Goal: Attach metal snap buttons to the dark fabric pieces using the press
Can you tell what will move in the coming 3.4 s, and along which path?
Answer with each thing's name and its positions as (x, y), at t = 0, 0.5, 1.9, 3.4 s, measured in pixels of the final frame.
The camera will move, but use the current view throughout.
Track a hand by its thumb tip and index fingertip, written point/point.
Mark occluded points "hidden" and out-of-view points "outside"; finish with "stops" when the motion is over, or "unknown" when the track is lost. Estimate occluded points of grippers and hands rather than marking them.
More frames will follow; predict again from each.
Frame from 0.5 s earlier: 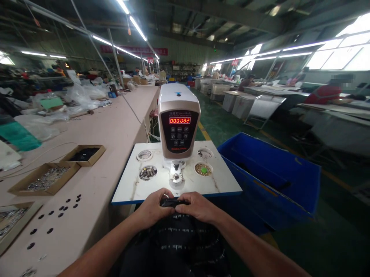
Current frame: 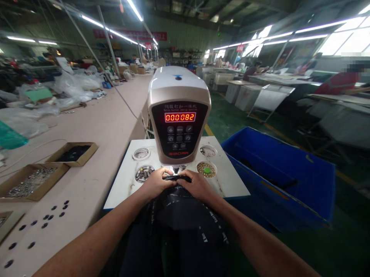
dark printed fabric piece: (180, 212) (181, 205) stops

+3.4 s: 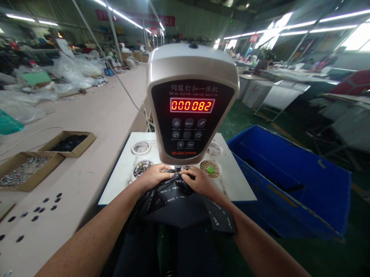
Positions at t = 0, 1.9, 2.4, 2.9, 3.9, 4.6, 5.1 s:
dark printed fabric piece: (179, 203) (299, 198) (299, 198) hidden hidden hidden hidden
right hand: (184, 175)/(179, 175) (226, 246)/(224, 242) (160, 271)/(161, 263) outside unknown

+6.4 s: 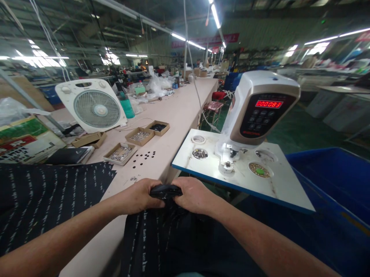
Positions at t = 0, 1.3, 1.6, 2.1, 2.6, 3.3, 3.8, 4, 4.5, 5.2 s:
dark printed fabric piece: (162, 227) (171, 226) (167, 219) (159, 210) (160, 208) (161, 214) (173, 205) (169, 200) (167, 201) (161, 200)
left hand: (165, 206)/(160, 201) (174, 212)/(174, 210) (171, 209)/(173, 205) (164, 206)/(168, 203) (163, 197)/(162, 198) (163, 203)/(163, 203) (173, 220)/(170, 223) (182, 227)/(179, 228) (186, 225)/(181, 227) (185, 226)/(180, 225)
right hand: (176, 195)/(175, 196) (172, 196)/(179, 206) (169, 192)/(177, 201) (165, 189)/(172, 198) (164, 186)/(165, 191) (162, 193)/(162, 192) (151, 175)/(152, 177) (144, 167)/(144, 169) (142, 163)/(141, 165) (142, 165)/(140, 164)

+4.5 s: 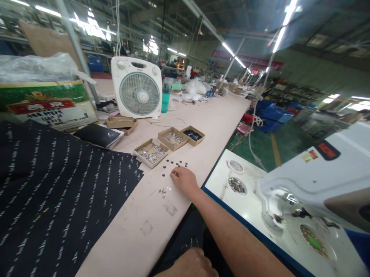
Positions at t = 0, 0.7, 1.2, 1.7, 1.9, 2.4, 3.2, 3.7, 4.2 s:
dark printed fabric piece: (194, 237) (191, 237) (191, 236) (214, 274) outside outside outside outside outside
small metal snap part: (171, 175) (171, 175) (171, 179) (177, 182) (196, 217) outside outside outside hidden
right hand: (173, 174)/(171, 176) (173, 177)/(170, 175) (174, 179)/(171, 179) (179, 183)/(178, 184) (197, 216)/(197, 218) outside outside outside outside

